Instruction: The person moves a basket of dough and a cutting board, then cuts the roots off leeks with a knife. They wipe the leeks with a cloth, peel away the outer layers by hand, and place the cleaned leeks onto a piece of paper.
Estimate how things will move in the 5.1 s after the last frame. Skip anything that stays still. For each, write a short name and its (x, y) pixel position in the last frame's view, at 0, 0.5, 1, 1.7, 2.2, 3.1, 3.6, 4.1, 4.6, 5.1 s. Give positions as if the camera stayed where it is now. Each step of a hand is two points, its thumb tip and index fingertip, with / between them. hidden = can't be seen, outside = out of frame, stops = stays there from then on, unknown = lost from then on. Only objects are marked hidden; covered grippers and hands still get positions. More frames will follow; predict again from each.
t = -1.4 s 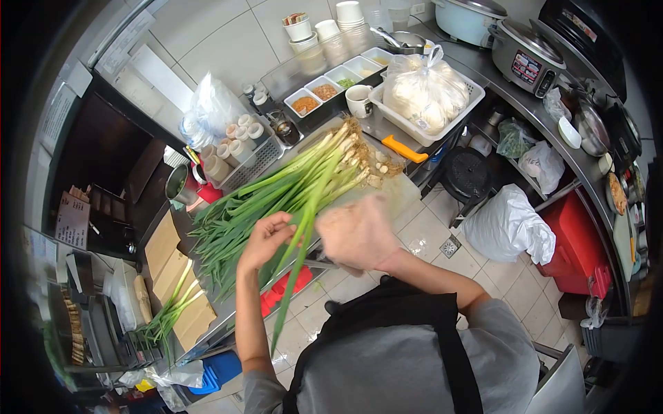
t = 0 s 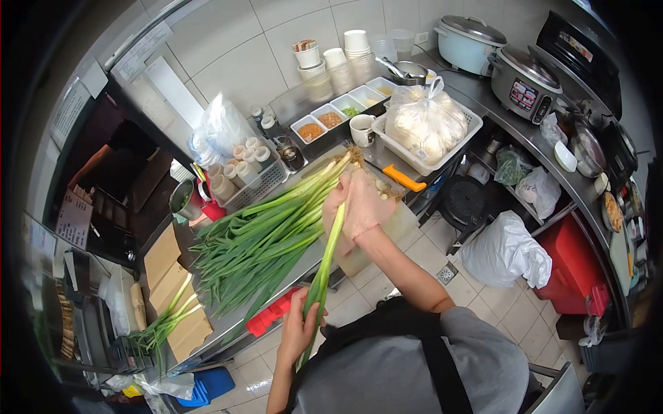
pink cloth: (356, 207) (344, 220) (317, 249) (271, 274) (272, 236) (266, 284) (317, 277) (295, 282) (341, 267) (367, 270)
trimmed leek: (322, 275) (317, 280) (294, 283) (254, 281) (215, 328) (162, 318) stops
left hand: (318, 305)/(313, 289) (317, 291)/(320, 287) (289, 289)/(279, 273) (249, 299)/(236, 281) (209, 339)/(199, 325) (249, 301)/(242, 276) (272, 281)/(275, 279) (295, 264)/(300, 265) (313, 234)/(310, 230) (309, 239)/(306, 224)
right hand: (338, 186)/(341, 188) (351, 178)/(341, 184) (297, 248)/(295, 247) (252, 270)/(258, 266) (266, 194)/(264, 208) (252, 280)/(253, 271) (337, 290)/(333, 280) (364, 237)/(362, 232) (355, 253)/(356, 245) (345, 231)/(346, 229)

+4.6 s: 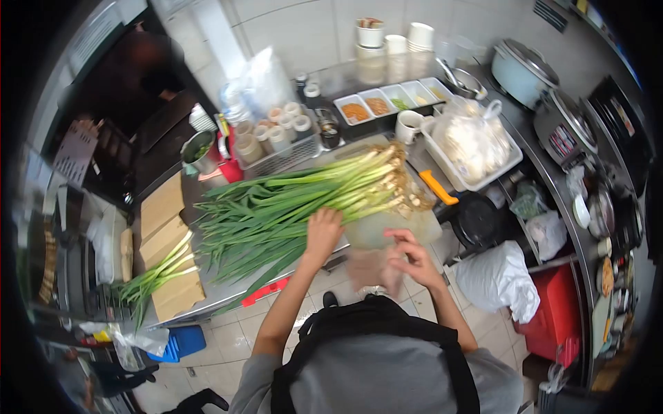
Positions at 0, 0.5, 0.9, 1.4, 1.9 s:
pink cloth: (373, 269) (391, 274) (374, 262) (367, 258) (368, 255)
leek with long green leaves: (316, 228) (322, 220) (313, 239) (317, 242) (321, 246)
left hand: (343, 224)/(340, 219) (338, 228)/(339, 213) (340, 236)/(338, 220) (337, 237)/(333, 225) (333, 234)/(332, 226)
right hand: (391, 259)/(393, 251) (379, 230)/(380, 228) (357, 217)/(363, 223) (359, 216)/(358, 217) (358, 213)/(358, 219)

